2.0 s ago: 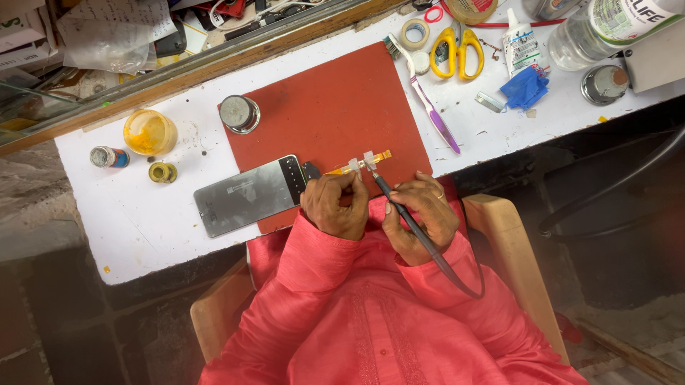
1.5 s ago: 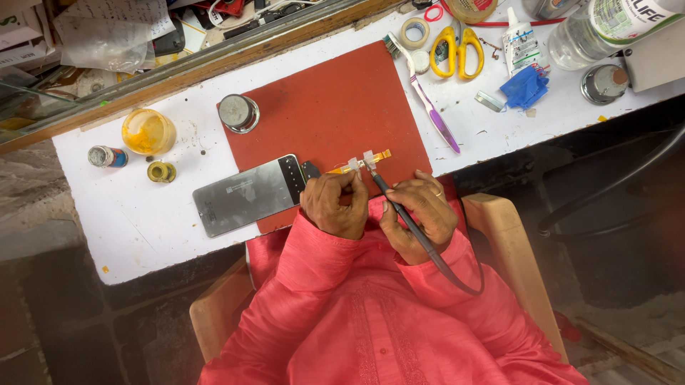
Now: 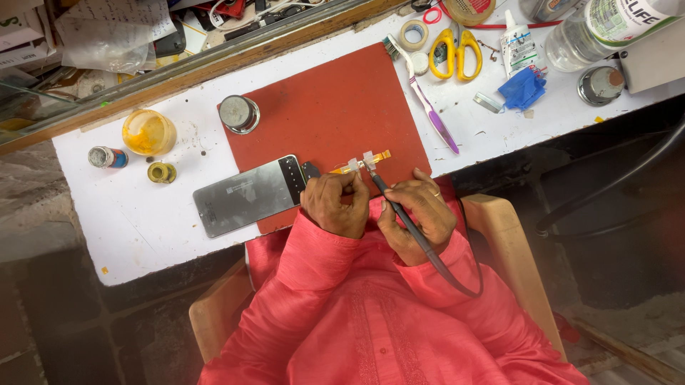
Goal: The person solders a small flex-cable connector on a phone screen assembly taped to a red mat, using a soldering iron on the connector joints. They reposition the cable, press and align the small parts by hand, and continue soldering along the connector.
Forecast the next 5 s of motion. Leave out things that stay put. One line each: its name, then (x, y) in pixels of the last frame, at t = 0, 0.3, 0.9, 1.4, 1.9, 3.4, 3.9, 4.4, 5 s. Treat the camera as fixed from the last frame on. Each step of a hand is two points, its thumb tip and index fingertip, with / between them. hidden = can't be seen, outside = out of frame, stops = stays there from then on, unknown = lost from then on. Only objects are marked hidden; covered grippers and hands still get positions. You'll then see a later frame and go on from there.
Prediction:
black soldering iron: (402, 214) (401, 214) (401, 213) (408, 215) (433, 203) (432, 77) (421, 112) stops
left hand: (358, 181)/(352, 181) (359, 180)/(352, 181) (357, 181)/(352, 181) (358, 179)/(352, 182) (357, 178)/(353, 181) (345, 158)/(340, 144) (348, 157)/(344, 147) (352, 159)/(344, 140) (362, 151)/(358, 132)
right hand: (385, 201)/(390, 193) (384, 201)/(389, 193) (385, 199)/(390, 192) (392, 200)/(396, 191) (420, 195)/(429, 188) (440, 47)/(423, 49) (434, 108)/(408, 111) (449, 165)/(443, 154) (380, 132)/(377, 118)

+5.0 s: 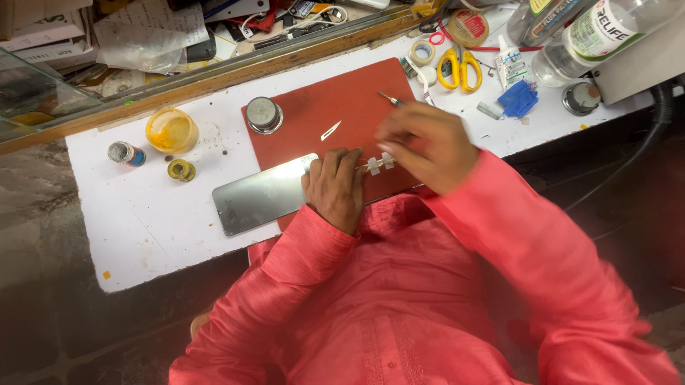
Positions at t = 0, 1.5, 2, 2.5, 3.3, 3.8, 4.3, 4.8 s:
small silver scalpel blade: (331, 130) (420, 204) (387, 180) (381, 186) (378, 187) hidden hidden hidden
left hand: (363, 170)/(359, 151) (363, 179)/(362, 164) (360, 183)/(358, 179) (363, 188)/(360, 182) (360, 190)/(358, 184) (358, 179)/(354, 178) (356, 164)/(353, 161) (351, 159)/(350, 158)
right hand: (384, 147)/(382, 134) (425, 207)/(425, 188) (392, 193)/(395, 181) (384, 195)/(384, 185) (383, 198)/(383, 194) (381, 194)/(381, 190) (371, 188)/(374, 183) (369, 184)/(371, 180)

